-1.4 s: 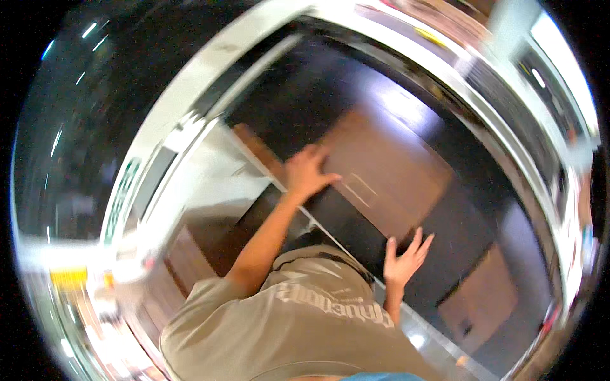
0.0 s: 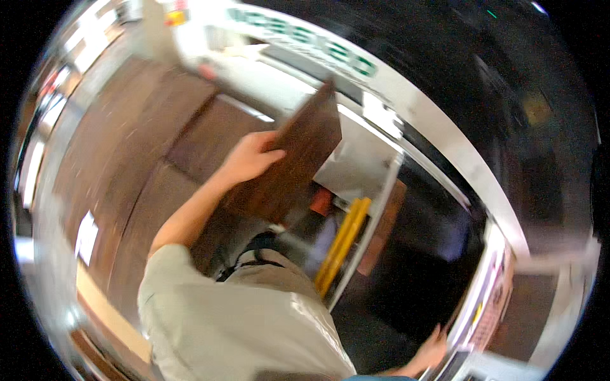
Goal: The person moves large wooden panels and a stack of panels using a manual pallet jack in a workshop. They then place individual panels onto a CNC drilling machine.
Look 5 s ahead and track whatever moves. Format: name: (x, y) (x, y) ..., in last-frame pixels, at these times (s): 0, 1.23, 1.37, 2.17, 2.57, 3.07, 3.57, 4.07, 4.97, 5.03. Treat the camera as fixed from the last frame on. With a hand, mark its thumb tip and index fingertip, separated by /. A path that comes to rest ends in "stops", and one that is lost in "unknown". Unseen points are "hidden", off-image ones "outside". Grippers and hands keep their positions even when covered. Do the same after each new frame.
brown wooden panel with rectangular routed outline: (291, 160) (446, 241) (455, 234) (460, 225) (459, 220) (460, 219) (459, 222) (460, 216) (463, 220) (465, 220)
left hand: (284, 155)/(288, 142) (427, 231)/(428, 204) (437, 223)/(439, 198) (448, 208)/(454, 184) (447, 209)/(454, 187) (451, 220)/(457, 200) (449, 219)/(455, 202) (444, 208)/(448, 196) stops
right hand: (437, 325)/(445, 324) (404, 252)/(426, 261) (418, 243)/(438, 252) (439, 224)/(451, 244) (438, 222)/(453, 243) (438, 235)/(444, 253) (438, 229)/(443, 248) (435, 218)/(446, 240) stops

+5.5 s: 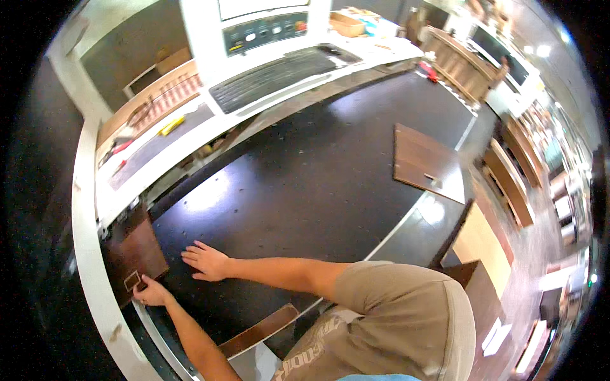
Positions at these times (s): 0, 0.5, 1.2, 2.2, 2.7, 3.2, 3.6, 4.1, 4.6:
brown wooden panel with rectangular routed outline: (133, 255) (118, 275) hidden hidden hidden hidden hidden hidden hidden
brown wooden panel with rectangular cutout: (427, 162) (427, 162) (422, 160) (404, 159) (406, 158) (405, 142) (408, 142) stops
left hand: (142, 275)/(137, 286) (163, 268)/(144, 274) (309, 270)/(291, 260) (315, 277)/(307, 273) (314, 276)/(305, 273) (312, 279)/(304, 275) (306, 279)/(297, 276) (279, 274)/(272, 268) (285, 268)/(279, 262)
right hand: (194, 278)/(184, 258) (381, 193)/(395, 179) (402, 194)/(412, 181) (420, 189)/(422, 183) (419, 188)/(419, 184) (416, 172)/(417, 167) (414, 173)/(416, 166) stops

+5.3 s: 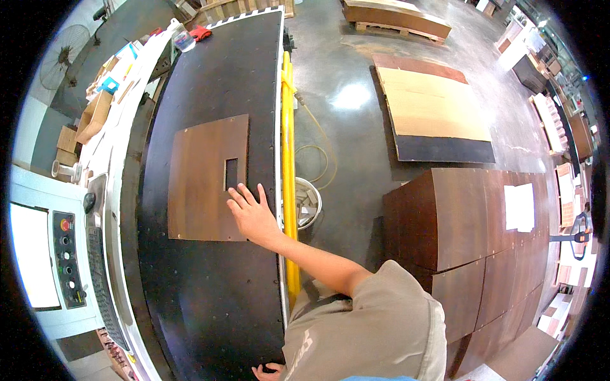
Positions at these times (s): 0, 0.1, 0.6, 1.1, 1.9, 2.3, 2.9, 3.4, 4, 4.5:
left hand: (258, 359)/(253, 359) (259, 360)/(254, 360) (259, 363)/(254, 364) (261, 363)/(256, 364) (263, 365)/(259, 366) (265, 363)/(261, 365) (265, 362)/(261, 364) (266, 363)/(262, 365) (269, 362)/(264, 364) (278, 360)/(273, 363)
right hand: (237, 215)/(232, 200) (238, 215)/(231, 201) (239, 215)/(232, 200) (238, 213)/(232, 200) (240, 212)/(233, 199) (239, 212)/(233, 199) (239, 211)/(233, 199) (239, 212)/(233, 199) (238, 208)/(235, 199) (244, 194)/(242, 183)

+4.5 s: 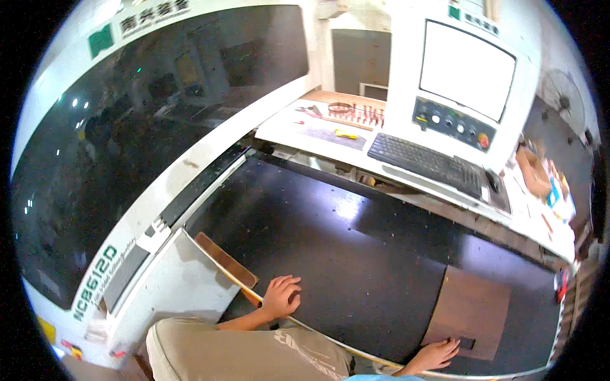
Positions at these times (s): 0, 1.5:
left hand: (297, 296)/(298, 290) (285, 296)/(285, 289)

